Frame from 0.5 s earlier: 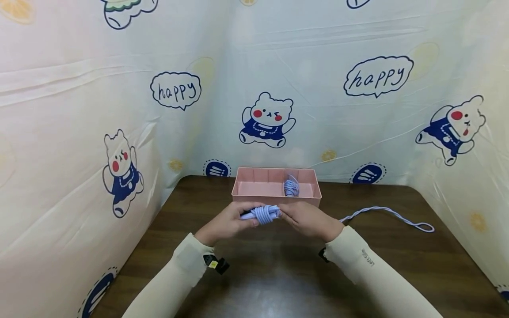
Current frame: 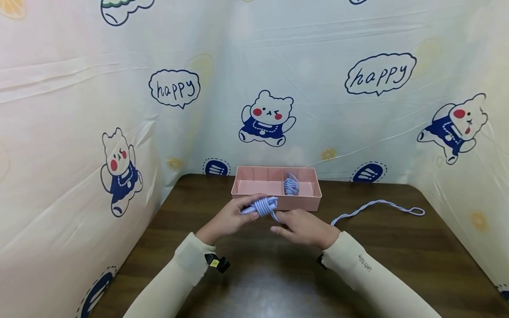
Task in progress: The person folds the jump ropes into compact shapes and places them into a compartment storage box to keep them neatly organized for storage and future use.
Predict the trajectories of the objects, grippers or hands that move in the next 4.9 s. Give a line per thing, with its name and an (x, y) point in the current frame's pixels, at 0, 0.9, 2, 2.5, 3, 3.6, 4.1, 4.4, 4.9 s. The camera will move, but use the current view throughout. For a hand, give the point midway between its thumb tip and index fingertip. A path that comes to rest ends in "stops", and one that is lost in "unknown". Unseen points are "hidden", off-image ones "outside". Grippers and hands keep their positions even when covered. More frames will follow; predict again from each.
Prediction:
light blue jump rope: (263, 208) (265, 213) (269, 218) (266, 212) (269, 209) (272, 208) (270, 191) (274, 197) (266, 220)
left hand: (255, 204) (259, 211) (260, 215) (255, 210) (254, 220) (255, 220) (256, 203) (257, 207) (260, 226)
right hand: (267, 229) (271, 213) (270, 209) (263, 221) (268, 214) (269, 214) (257, 228) (260, 233) (266, 222)

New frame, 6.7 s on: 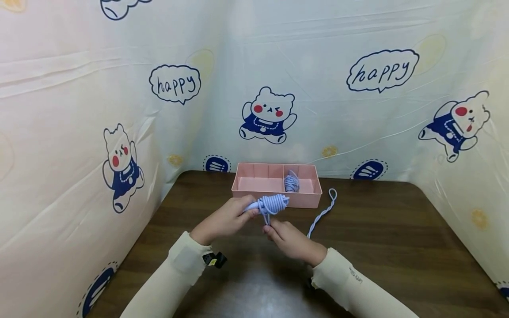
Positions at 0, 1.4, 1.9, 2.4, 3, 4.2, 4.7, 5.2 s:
light blue jump rope: (271, 205) (275, 234) (284, 240) (280, 230) (270, 198) (263, 168) (266, 166) (255, 155)
left hand: (252, 212) (260, 234) (262, 244) (259, 237) (252, 210) (244, 174) (244, 170) (235, 162)
right hand: (256, 232) (262, 223) (264, 221) (265, 213) (259, 216) (255, 211) (254, 217) (262, 216)

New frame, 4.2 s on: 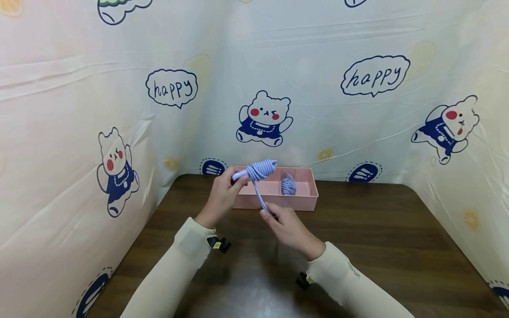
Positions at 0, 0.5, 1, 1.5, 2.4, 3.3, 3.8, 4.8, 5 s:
light blue jump rope: (260, 170) (263, 168) (252, 157) (246, 159) (280, 217) (283, 230) (284, 203) (272, 175) (270, 177)
left hand: (241, 177) (241, 173) (232, 164) (227, 165) (260, 213) (262, 224) (261, 204) (248, 179) (247, 181)
right hand: (252, 214) (252, 219) (259, 219) (261, 219) (274, 189) (287, 178) (281, 182) (257, 210) (258, 215)

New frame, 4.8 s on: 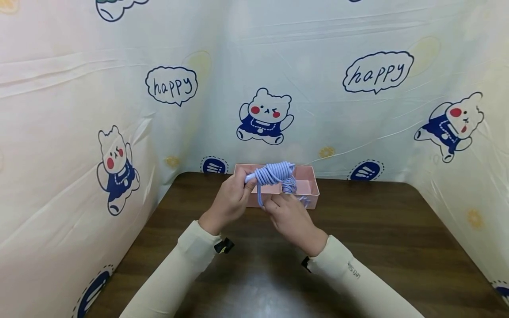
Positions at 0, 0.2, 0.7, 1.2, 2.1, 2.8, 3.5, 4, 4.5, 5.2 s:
light blue jump rope: (272, 174) (271, 176) (269, 196) (280, 220) (277, 211) (268, 189) (240, 157) (242, 166) (258, 192) (279, 229)
left hand: (248, 178) (246, 180) (257, 198) (263, 215) (255, 207) (246, 189) (220, 162) (220, 169) (237, 191) (257, 221)
right hand: (258, 209) (258, 214) (267, 207) (268, 205) (262, 210) (251, 216) (253, 220) (257, 221) (270, 206) (274, 188)

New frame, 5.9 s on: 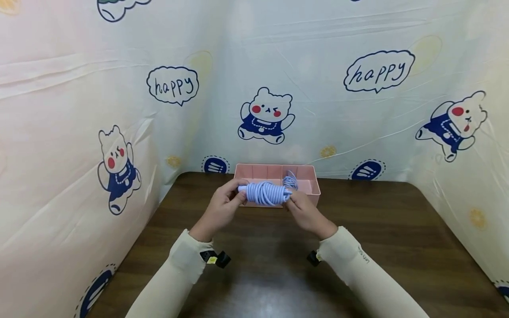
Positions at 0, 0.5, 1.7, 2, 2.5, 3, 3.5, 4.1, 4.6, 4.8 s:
light blue jump rope: (266, 193) (264, 189) (270, 211) (272, 216) (274, 222) (268, 210) (270, 199) (273, 193) stops
left hand: (242, 190) (242, 188) (252, 206) (251, 208) (253, 210) (249, 203) (254, 197) (260, 197) (255, 202) (234, 192)
right hand: (275, 202) (253, 217) (265, 203) (264, 203) (264, 207) (266, 199) (263, 196) (271, 190) (273, 185) (274, 184)

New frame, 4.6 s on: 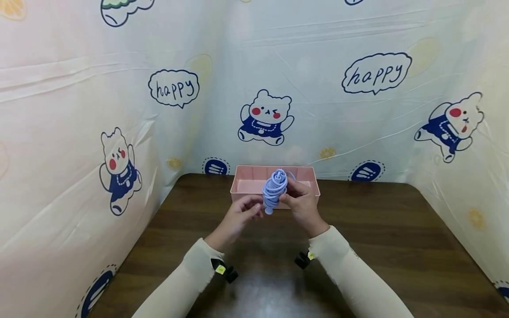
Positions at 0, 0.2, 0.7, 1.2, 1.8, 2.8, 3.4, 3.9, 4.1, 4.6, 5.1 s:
light blue jump rope: (274, 190) (275, 191) (274, 186) (269, 175) (255, 167) (246, 171) (243, 182) stops
left hand: (255, 202) (234, 192) (217, 186) (225, 190) stops
right hand: (272, 186) (273, 184) (271, 180) (265, 169) (251, 162) (240, 166) (235, 177) stops

